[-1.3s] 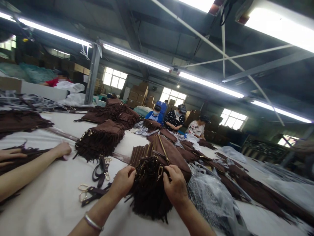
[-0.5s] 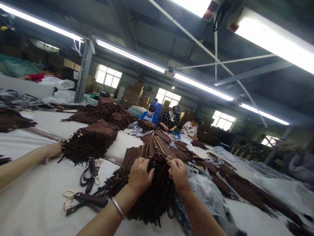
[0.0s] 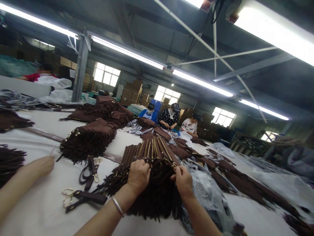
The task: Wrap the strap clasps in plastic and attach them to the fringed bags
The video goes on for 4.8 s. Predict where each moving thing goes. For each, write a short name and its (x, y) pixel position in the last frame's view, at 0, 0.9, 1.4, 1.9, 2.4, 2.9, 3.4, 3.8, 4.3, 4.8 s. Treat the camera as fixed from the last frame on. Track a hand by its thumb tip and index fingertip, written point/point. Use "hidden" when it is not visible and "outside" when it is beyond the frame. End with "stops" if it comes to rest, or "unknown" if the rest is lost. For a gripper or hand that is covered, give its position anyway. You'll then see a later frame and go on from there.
dark brown wrist strap with gold clasp: (176, 199) (183, 227) (184, 221) (184, 221) (184, 221) hidden hidden hidden hidden hidden
dark brown wrist strap with gold clasp: (87, 197) (87, 201) (121, 199) outside (166, 209) (183, 180) (176, 168) (184, 203) (189, 221) (189, 221)
left hand: (150, 170)/(149, 172) (74, 203)/(79, 200) (116, 205)/(120, 197) outside (162, 198)/(157, 211) (170, 171)/(173, 170) (170, 165)/(168, 170) (163, 166)/(166, 163) (165, 171)/(165, 174) (166, 166)/(165, 167)
right hand: (177, 168)/(174, 170) (172, 187)/(168, 187) (144, 208)/(139, 210) (157, 203)/(152, 210) (162, 214)/(158, 214) (178, 179)/(175, 182) (172, 168)/(170, 171) (174, 176)/(173, 179) (171, 164)/(169, 161) (175, 165)/(171, 158)

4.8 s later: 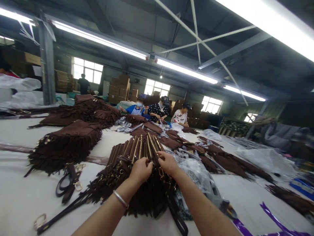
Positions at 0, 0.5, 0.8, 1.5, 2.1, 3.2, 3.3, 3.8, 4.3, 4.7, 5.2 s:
dark brown wrist strap with gold clasp: (64, 213) (64, 213) (64, 213) outside (139, 203) (156, 173) (155, 172) (162, 169) (160, 170) (159, 168) (157, 168)
left hand: (151, 162)/(151, 163) (149, 161)/(149, 165) (119, 196)/(123, 196) (103, 233)/outside (137, 191)/(137, 198) (155, 178)/(159, 183) (157, 183)/(160, 190) (156, 170)/(158, 170) (157, 168)/(155, 170) (156, 167)/(152, 171) (154, 168)/(152, 172)
right hand: (161, 159)/(157, 153) (161, 168)/(157, 169) (164, 186)/(161, 189) outside/(91, 227) (140, 209)/(139, 208) (158, 171)/(156, 173) (157, 172)/(155, 174) (163, 170)/(160, 168) (162, 171)/(160, 173) (161, 168)/(157, 171) (159, 167)/(155, 165)

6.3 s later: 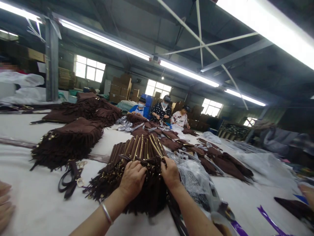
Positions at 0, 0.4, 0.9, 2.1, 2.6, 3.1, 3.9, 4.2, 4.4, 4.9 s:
dark brown wrist strap with gold clasp: (74, 178) (74, 178) (74, 178) (74, 178) (70, 197) (124, 216) (149, 224) (150, 219) stops
left hand: (146, 173)/(148, 173) (153, 176)/(156, 168) (158, 172)/(158, 166) (102, 200)/(108, 192) (68, 199)/(65, 213) (109, 235)/outside (146, 184)/(147, 188) (151, 174)/(150, 176) (148, 171)/(149, 174) (147, 174)/(151, 178)
right hand: (164, 164)/(161, 160) (166, 164)/(164, 158) (170, 162)/(169, 157) (146, 216)/(142, 210) unknown

